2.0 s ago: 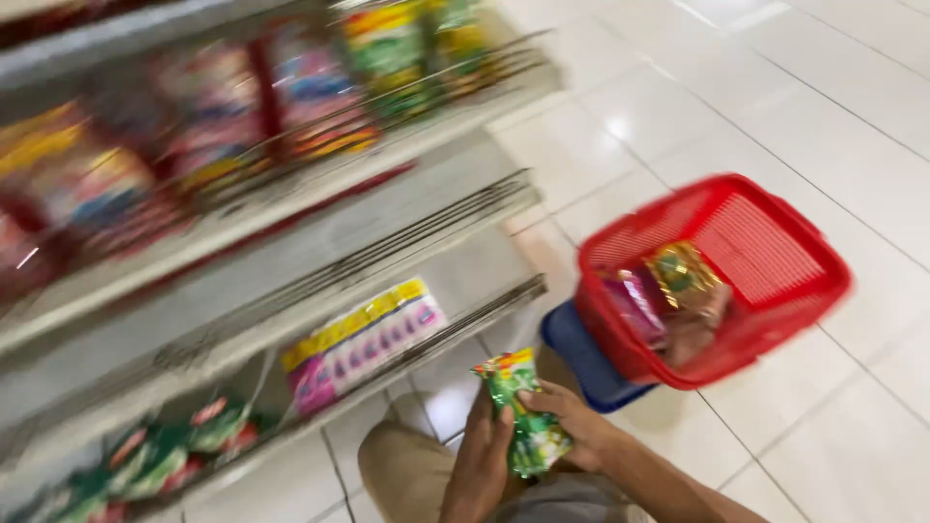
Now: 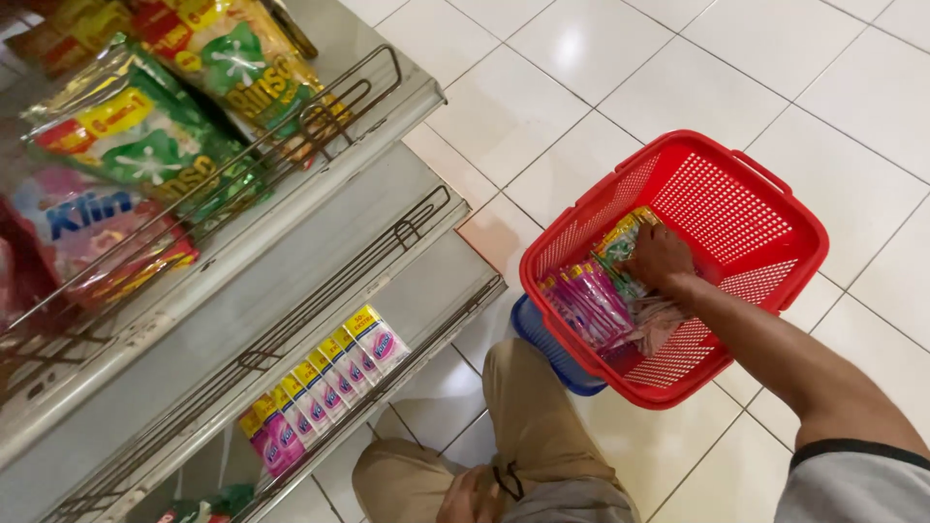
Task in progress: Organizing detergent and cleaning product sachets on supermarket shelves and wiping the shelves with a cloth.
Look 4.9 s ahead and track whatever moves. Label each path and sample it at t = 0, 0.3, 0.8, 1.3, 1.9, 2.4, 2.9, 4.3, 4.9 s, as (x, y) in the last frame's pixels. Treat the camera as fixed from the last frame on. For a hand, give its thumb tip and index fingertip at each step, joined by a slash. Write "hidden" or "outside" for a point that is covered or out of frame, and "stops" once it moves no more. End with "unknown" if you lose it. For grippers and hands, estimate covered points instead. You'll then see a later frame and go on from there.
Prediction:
white cloth with orange checks: (658, 321) (658, 321) (661, 319) (637, 307) outside outside outside (376, 189) (234, 328)
left hand: (496, 484)/(487, 478) (479, 506)/(470, 486) (479, 522)/(473, 498) (507, 522)/(505, 474) outside outside outside/(383, 511) outside outside
right hand: (614, 262)/(645, 228) (633, 310)/(625, 278) (689, 298)/(677, 293) (701, 333)/(685, 288) (469, 472)/(451, 466) (439, 500)/(427, 479) outside (378, 215)/(395, 197) (248, 342)/(277, 312)

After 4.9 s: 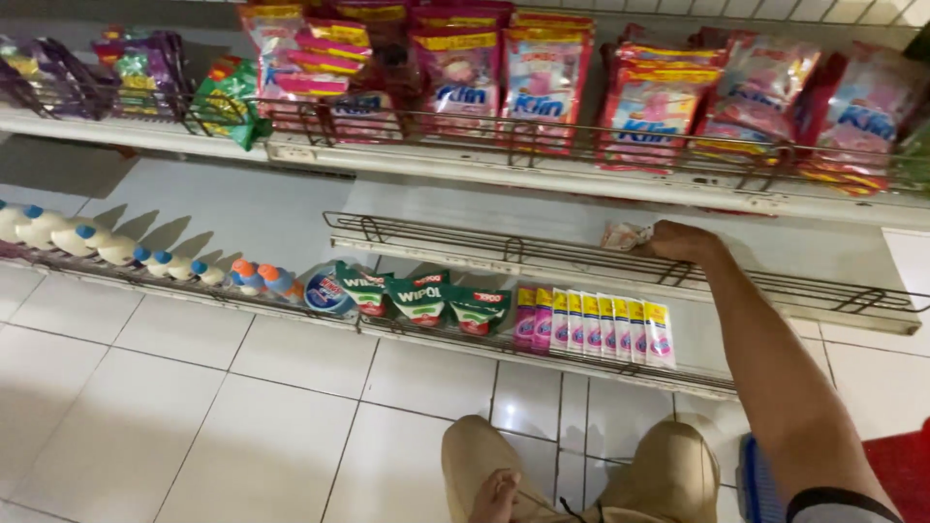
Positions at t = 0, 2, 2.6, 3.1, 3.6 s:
white cloth with orange checks: (628, 237) (421, 219) (654, 247) (729, 258) (801, 269)
left hand: (518, 477)/(518, 474) (487, 480)/(487, 477) (486, 470)/(487, 471) unknown
right hand: (630, 254)/(654, 255) (428, 233)/(443, 220) (666, 258)/(669, 253) (835, 268)/(844, 273) (774, 244)/(782, 252)

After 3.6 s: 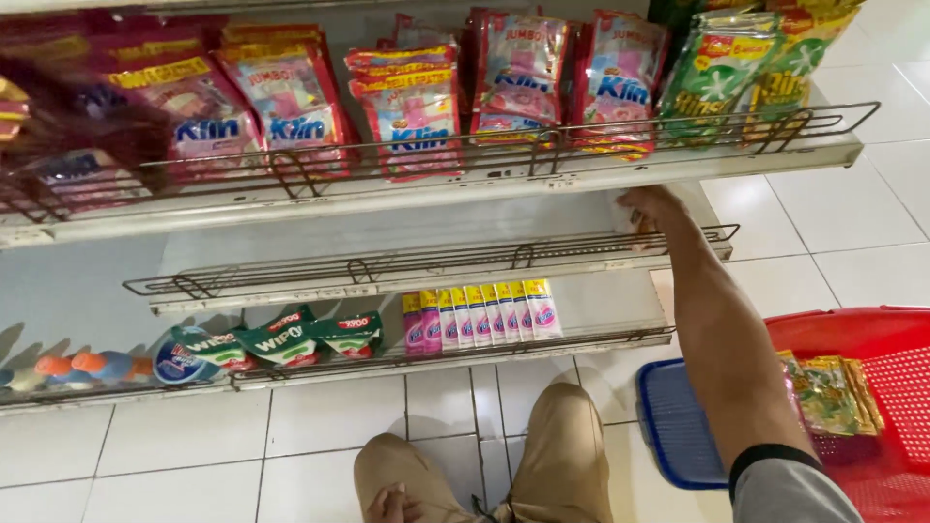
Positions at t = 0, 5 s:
white cloth with orange checks: (639, 221) (320, 204)
left hand: (411, 488)/(406, 479) (385, 461)/(390, 456)
right hand: (613, 203)/(622, 208) (327, 216)/(331, 205)

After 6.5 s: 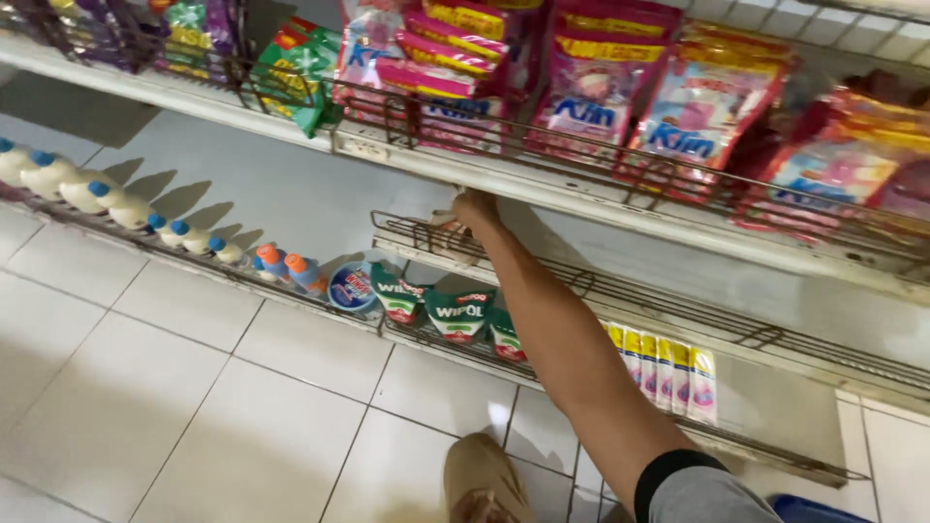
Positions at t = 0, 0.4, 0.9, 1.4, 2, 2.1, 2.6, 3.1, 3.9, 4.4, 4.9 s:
white cloth with orange checks: (450, 221) (548, 247) (757, 309) outside (912, 393) (847, 371) (567, 281) (359, 226) (433, 229) (728, 304) outside
right hand: (459, 196)/(462, 194) (563, 229)/(566, 233) (766, 278)/(764, 280) outside (899, 399)/outside (827, 379)/(884, 370) (540, 296)/(551, 278) (368, 243)/(355, 227) (449, 241)/(440, 229) (754, 318)/(736, 302) outside

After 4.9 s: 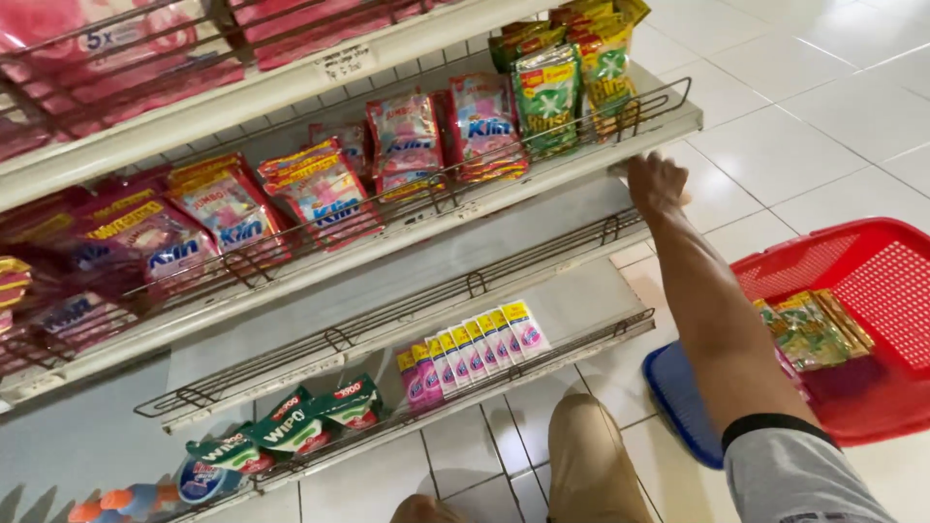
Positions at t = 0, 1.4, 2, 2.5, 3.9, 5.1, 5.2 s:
white cloth with orange checks: (628, 171) (610, 346) (596, 338) stops
pink So Klin sachet: hidden (783, 361) (783, 361) (756, 329) (328, 436) (211, 358) (215, 355)
left hand: (416, 484)/(412, 476) (455, 383)/(418, 354) (586, 509)/(581, 491) (591, 512)/(587, 499) (311, 443)/(307, 431) (153, 413)/(160, 402) (152, 409)/(170, 400)
right hand: (640, 172)/(641, 170) (614, 352)/(612, 351) (676, 416)/(665, 407) (751, 336)/(756, 329) (325, 434)/(326, 398) (210, 367)/(214, 360) (211, 368)/(220, 366)

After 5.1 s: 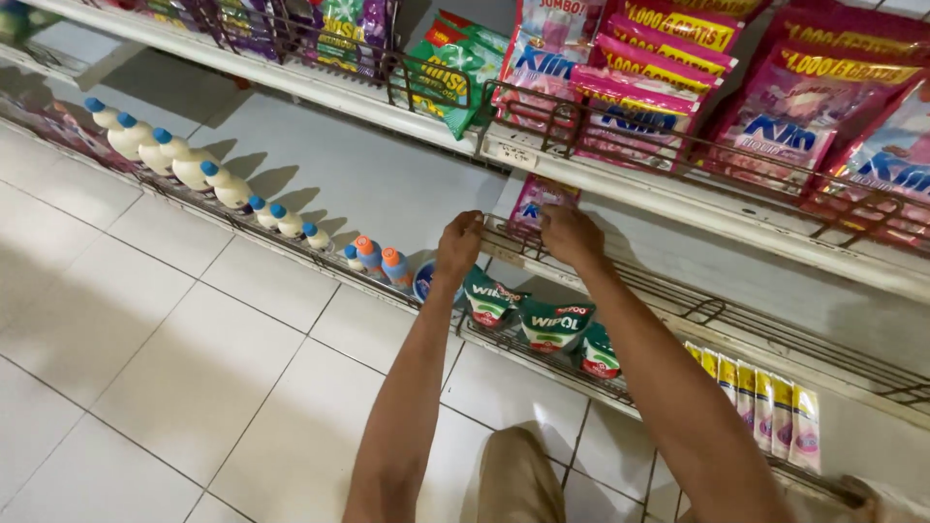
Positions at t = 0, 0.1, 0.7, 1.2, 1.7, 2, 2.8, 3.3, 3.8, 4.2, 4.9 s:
pink So Klin sachet: (541, 208) (543, 207) (531, 205) (527, 207) (529, 212) (516, 200) stops
pink So Klin sachet: hidden hidden hidden hidden hidden hidden outside outside outside outside (660, 316)
left hand: (480, 222)/(481, 212) (482, 218)/(488, 217) (478, 220)/(492, 216) (481, 226)/(492, 219) (487, 235)/(492, 221) (456, 264)/(464, 256) outside outside outside outside (638, 306)/(638, 306)
right hand: (545, 219)/(544, 212) (542, 220)/(540, 221) (512, 241)/(519, 228) (509, 243)/(520, 220) (514, 257)/(531, 217) (557, 325)/(567, 289) outside outside outside outside (673, 323)/(698, 281)

